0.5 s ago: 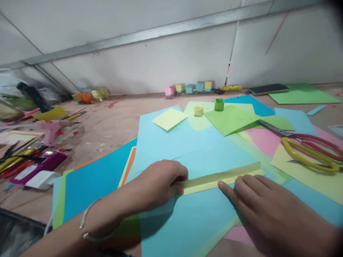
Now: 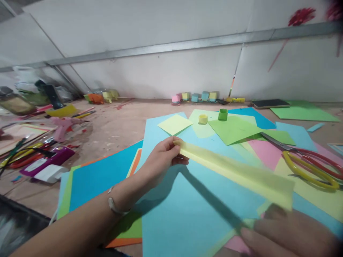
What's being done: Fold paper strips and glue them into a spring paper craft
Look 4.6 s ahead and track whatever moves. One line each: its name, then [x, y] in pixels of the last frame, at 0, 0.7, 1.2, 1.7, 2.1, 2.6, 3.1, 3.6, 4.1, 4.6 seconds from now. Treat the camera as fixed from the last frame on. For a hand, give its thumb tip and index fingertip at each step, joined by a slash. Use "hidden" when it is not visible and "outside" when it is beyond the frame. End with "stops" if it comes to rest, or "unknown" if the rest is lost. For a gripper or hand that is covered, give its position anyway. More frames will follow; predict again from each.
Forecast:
pale yellow folded paper strip: [230, 170] [178, 213] [227, 176] [222, 174] [218, 178] [217, 180] [219, 179] [218, 179] [217, 178] [215, 178]
left hand: [182, 148]/[184, 147] [225, 187]/[238, 168] [214, 184]/[215, 175] [206, 173]/[205, 181] [201, 180]/[204, 188] [201, 182]/[206, 190] [199, 184]/[204, 188] [203, 186]/[207, 189] [203, 183]/[209, 187] [202, 182]/[209, 188]
right hand: [247, 247]/[235, 234] [250, 216]/[233, 203] [255, 189]/[245, 192] [256, 180]/[245, 187] [244, 184]/[242, 189] [245, 177]/[245, 188] [241, 176]/[249, 187] [241, 176]/[250, 187] [250, 175]/[250, 185] [253, 175]/[256, 188]

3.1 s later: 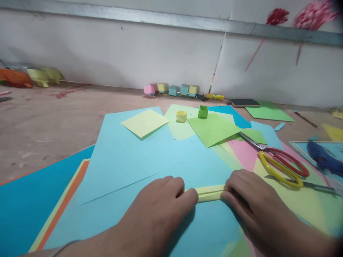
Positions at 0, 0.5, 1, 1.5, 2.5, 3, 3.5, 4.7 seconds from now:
pale yellow folded paper strip: [199, 194] [198, 194] [196, 194] [194, 193] [193, 194] [192, 193] [196, 194] [193, 200]
left hand: [174, 205]/[181, 210] [178, 207]/[184, 210] [179, 203]/[187, 207] [177, 203]/[186, 207] [177, 200]/[185, 209] [180, 199]/[185, 207] [188, 205]/[197, 206] [148, 214]/[143, 224]
right hand: [224, 189]/[232, 200] [224, 188]/[232, 200] [233, 186]/[233, 199] [236, 187]/[239, 202] [234, 223]/[211, 198] [248, 226]/[234, 205] [227, 227]/[206, 208] [220, 224]/[200, 209]

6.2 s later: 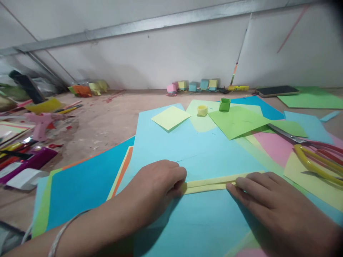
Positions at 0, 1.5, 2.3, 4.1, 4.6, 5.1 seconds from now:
left hand: [174, 183]/[170, 193] [207, 219]/[205, 201] [210, 217]/[206, 188] [196, 228]/[191, 192] [168, 229]/[176, 199] [194, 239]/[190, 200]
right hand: [247, 203]/[228, 191] [250, 200]/[237, 197] [254, 202]/[240, 202] unknown

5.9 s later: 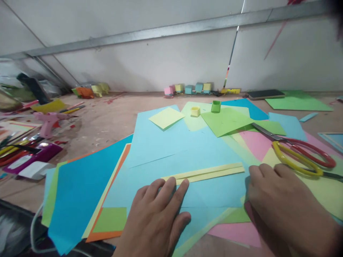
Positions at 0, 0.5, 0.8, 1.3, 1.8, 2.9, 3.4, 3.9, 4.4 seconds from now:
pale yellow folded paper strip: [203, 174] [206, 177] [211, 174] [212, 168] [209, 169] [214, 171] [226, 146] [197, 144] [183, 135]
left hand: [183, 208]/[187, 183] [193, 182]/[187, 179] [197, 175]/[196, 173] [200, 164]/[199, 169] [200, 175]/[198, 180] [206, 166]/[198, 174] [181, 134]/[186, 138] [203, 141]/[207, 147] [219, 152]/[215, 157]
right hand: [263, 189]/[261, 201] [235, 181]/[235, 187] [239, 176]/[232, 181] [235, 173]/[225, 171] [240, 172]/[231, 169] [235, 174]/[231, 178] [248, 156]/[243, 161] [229, 170]/[231, 182] [215, 159]/[223, 179]

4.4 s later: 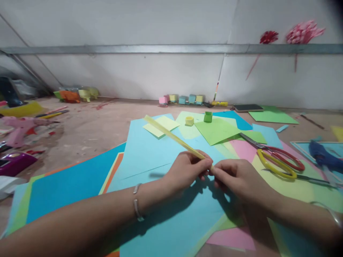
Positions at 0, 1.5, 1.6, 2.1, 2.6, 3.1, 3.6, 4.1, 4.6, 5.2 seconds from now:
pale yellow folded paper strip: [181, 143] [187, 132] [186, 130] [186, 129] [207, 125] [204, 121] [208, 142] [207, 139] [213, 141] [213, 139]
left hand: [214, 160]/[211, 164] [209, 165]/[205, 159] [208, 166]/[206, 158] [203, 168]/[203, 156] [206, 163]/[206, 164] [202, 165]/[205, 168] [207, 163]/[207, 166] [206, 165]/[207, 168] stops
right hand: [211, 166]/[218, 185] [210, 163]/[208, 167] [210, 163]/[208, 164] [207, 164]/[208, 162] [207, 160]/[215, 162] [213, 166]/[204, 159] [212, 162]/[205, 157] [214, 163]/[207, 162] [214, 162]/[209, 163] [215, 162]/[209, 165]

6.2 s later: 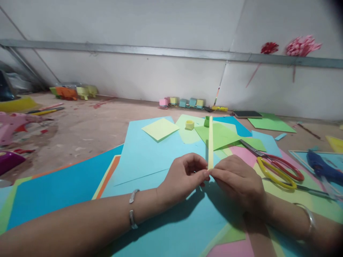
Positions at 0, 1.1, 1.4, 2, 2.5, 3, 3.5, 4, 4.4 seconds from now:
pale yellow folded paper strip: [211, 143] [196, 133] [197, 131] [198, 135] [206, 135] [208, 137] [213, 218] [211, 217] [218, 218]
left hand: [211, 174]/[206, 170] [210, 171]/[205, 173] [209, 169]/[204, 171] [204, 174]/[204, 170] [208, 177]/[206, 172] [213, 175]/[207, 174] [210, 178]/[210, 175] [211, 175]/[207, 170] [211, 175]/[208, 170]
right hand: [216, 174]/[209, 176] [212, 171]/[209, 174] [211, 172]/[208, 172] [208, 175]/[212, 173] [210, 176]/[213, 176] [211, 176]/[215, 177] [216, 177]/[213, 177] [214, 173]/[211, 175] [212, 173]/[211, 171]

